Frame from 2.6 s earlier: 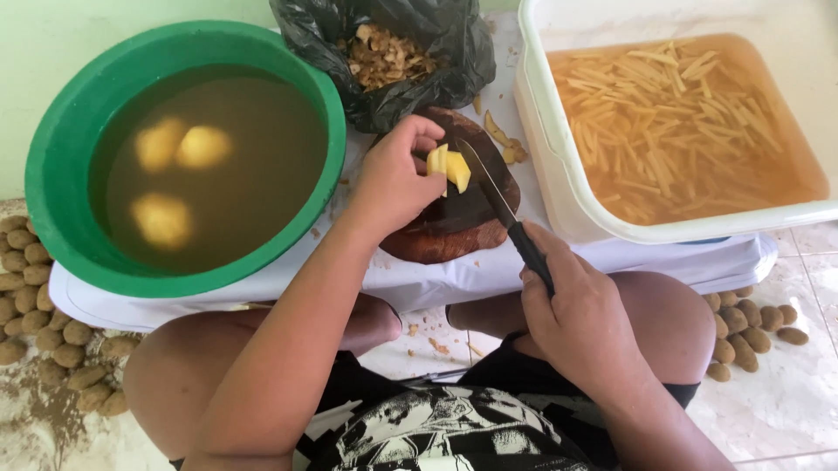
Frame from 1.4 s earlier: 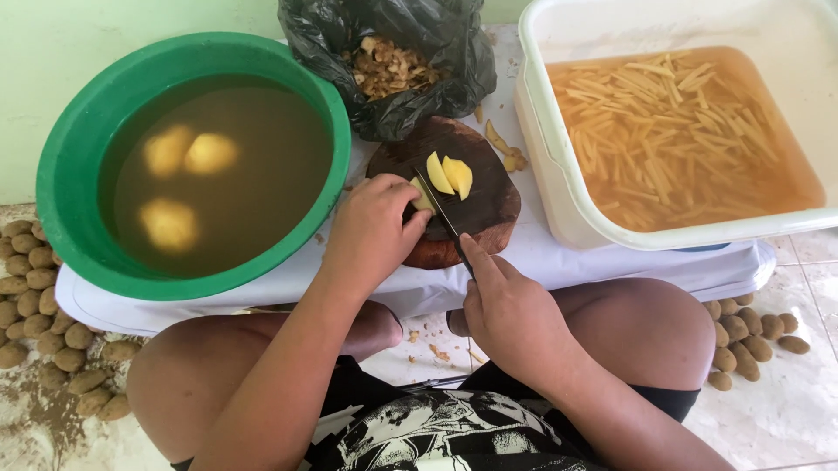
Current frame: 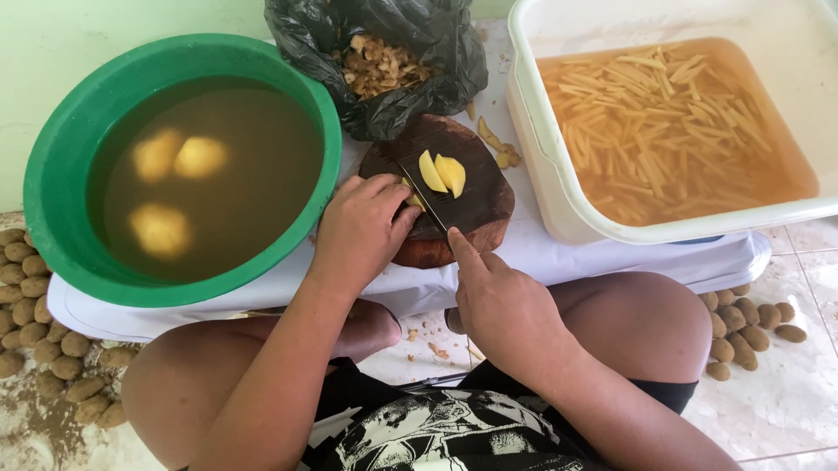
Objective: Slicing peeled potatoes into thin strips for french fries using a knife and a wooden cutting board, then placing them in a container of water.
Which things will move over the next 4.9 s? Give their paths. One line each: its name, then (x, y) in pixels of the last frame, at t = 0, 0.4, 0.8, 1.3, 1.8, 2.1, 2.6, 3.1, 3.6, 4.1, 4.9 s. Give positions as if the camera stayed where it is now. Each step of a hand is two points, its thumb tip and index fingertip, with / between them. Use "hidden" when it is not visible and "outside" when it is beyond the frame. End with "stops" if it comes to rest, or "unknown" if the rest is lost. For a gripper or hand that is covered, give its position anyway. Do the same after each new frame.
black-handled kitchen knife: (437, 220) (437, 222) (436, 222) (442, 222) (445, 226) (441, 225) (443, 227) (466, 232) (481, 234) (507, 219) (520, 206)
peeled potato slice: (412, 195) (412, 198) (412, 198) (413, 193) (411, 192) (412, 196) (415, 193) (426, 193) (430, 207) (422, 205) (446, 148)
left hand: (419, 207)/(411, 195) (417, 208)/(410, 196) (416, 208)/(409, 196) (419, 207)/(410, 193) (408, 208)/(404, 195) (418, 208)/(407, 197) (414, 208)/(406, 196) (412, 210)/(398, 187) (408, 208)/(423, 199) (409, 194)/(409, 195) (423, 135)/(423, 140)
right hand: (472, 275)/(457, 230) (470, 275)/(455, 232) (470, 276)/(456, 233) (475, 275)/(463, 233) (473, 285)/(474, 239) (476, 278)/(463, 240) (475, 280)/(463, 236) (501, 281)/(478, 246) (521, 289)/(500, 248) (549, 275)/(531, 237) (546, 270)/(548, 227)

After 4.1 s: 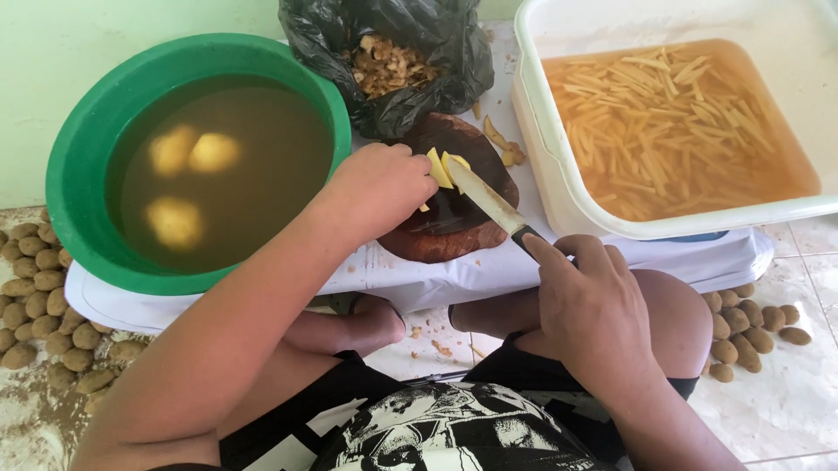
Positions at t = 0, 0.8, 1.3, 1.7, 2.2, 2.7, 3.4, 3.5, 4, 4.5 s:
black-handled kitchen knife: (508, 220) (521, 207) (528, 207) (525, 207) (511, 212) (498, 224) (480, 226) (473, 228) (459, 232) (465, 229)
peeled potato slice: (424, 205) (448, 150) (452, 142) (441, 139) stops
peeled potato slice: (439, 169) (439, 169) (439, 169) (436, 176) (422, 184) (409, 175) (422, 191) (419, 191) stops
left hand: (411, 195)/(411, 196) (426, 136)/(425, 141) (420, 130)/(457, 119) (426, 203)/(432, 151) (425, 209)/(433, 156) (405, 198)/(426, 158) (396, 183)/(410, 181) (395, 190)/(408, 183) (415, 211)/(413, 178) (420, 225)/(406, 215)
right hand: (550, 275)/(532, 238) (546, 270)/(548, 228) (552, 270)/(556, 230) (549, 269)/(553, 228) (539, 276)/(540, 235) (522, 265)/(519, 234) (507, 268)/(502, 239) (498, 268)/(493, 239) (483, 288)/(482, 246) (493, 281)/(492, 242)

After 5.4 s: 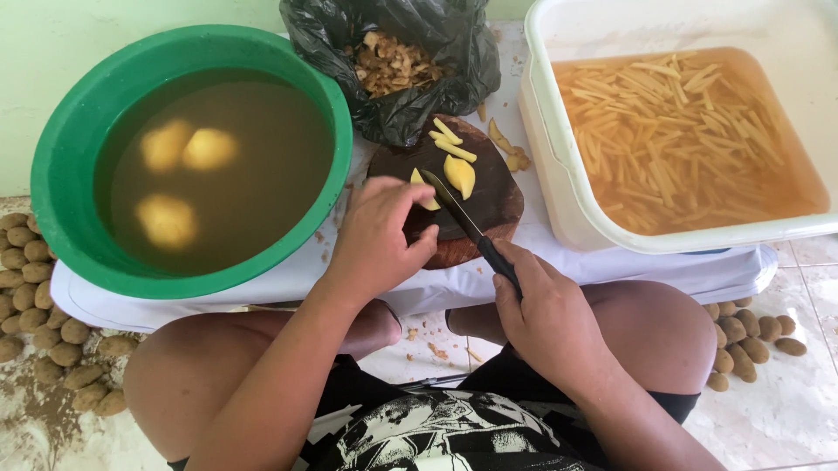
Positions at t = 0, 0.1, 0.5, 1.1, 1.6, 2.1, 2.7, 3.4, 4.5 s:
black-handled kitchen knife: (473, 232) (473, 231) (470, 229) (448, 223) (452, 220) (446, 219) (457, 229) (502, 233) (502, 224)
peeled potato slice: (424, 191) (422, 187) (424, 190) (421, 195) (422, 189) (422, 189) (423, 191) (465, 195) (476, 187)
left hand: (436, 229)/(431, 197) (440, 231)/(431, 210) (435, 213)/(423, 192) (428, 206)/(417, 194) (429, 205)/(415, 193) (416, 208)/(416, 195) (416, 205)/(415, 197) (421, 189)/(415, 187) (468, 190)/(461, 192)
right hand: (500, 278)/(498, 247) (500, 278)/(498, 245) (499, 276)/(495, 241) (476, 278)/(456, 235) (481, 276)/(466, 234) (474, 285)/(471, 234) (484, 288)/(487, 242) (534, 342)/(524, 260) (536, 268)/(522, 240)

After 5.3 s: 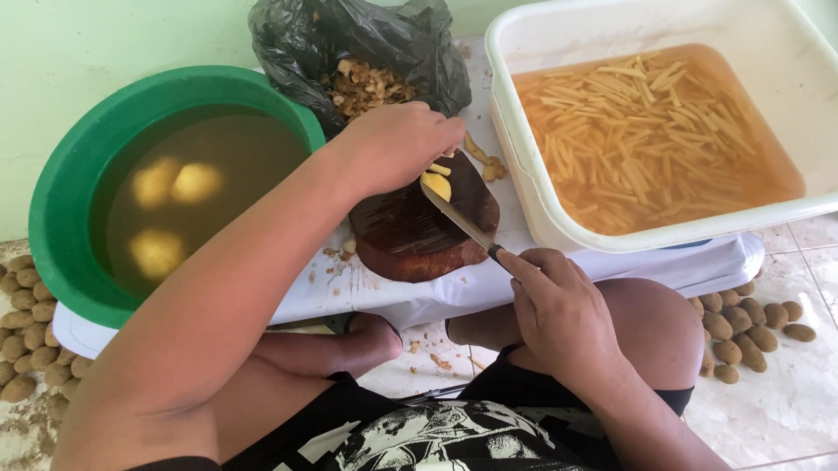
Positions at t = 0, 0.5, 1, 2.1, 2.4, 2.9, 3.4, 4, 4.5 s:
black-handled kitchen knife: (477, 234) (483, 234) (493, 236) (454, 243) (443, 244) (430, 241) (427, 240) (440, 235) (426, 242)
rounded potato wedge: (436, 186) (436, 186) (430, 192) (409, 218) (405, 216) stops
left hand: (444, 139)/(436, 149) (418, 155)/(427, 159) (415, 173)/(420, 175) (395, 225)/(397, 213) (404, 229)/(392, 215) (406, 229)/(393, 217) (392, 232)/(389, 219) (405, 226)/(390, 209) (400, 230)/(390, 217)
right hand: (518, 276)/(502, 251) (524, 276)/(508, 253) (534, 291)/(522, 256) (486, 284)/(479, 254) (474, 286)/(463, 253) (467, 288)/(449, 251) (458, 299)/(453, 252) (471, 282)/(465, 245) (461, 290)/(449, 254)

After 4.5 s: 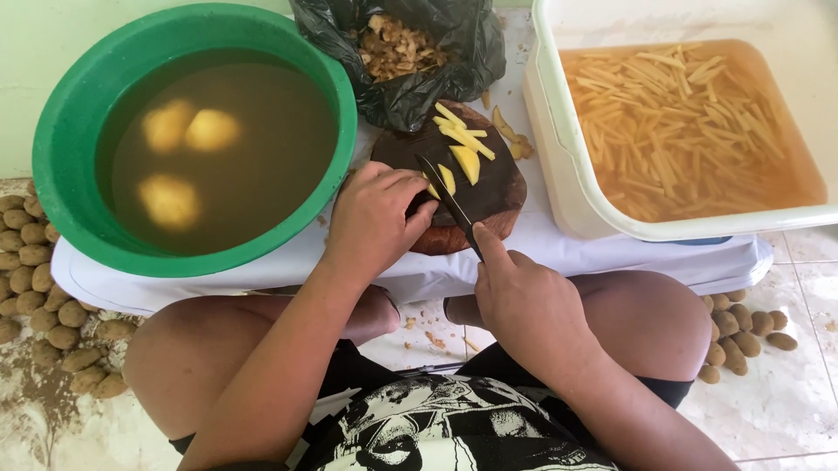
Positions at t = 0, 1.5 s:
black-handled kitchen knife: (460, 216) (506, 191)
left hand: (436, 200)/(426, 186) (422, 188)/(434, 183)
right hand: (492, 269)/(481, 232) (545, 242)/(537, 212)

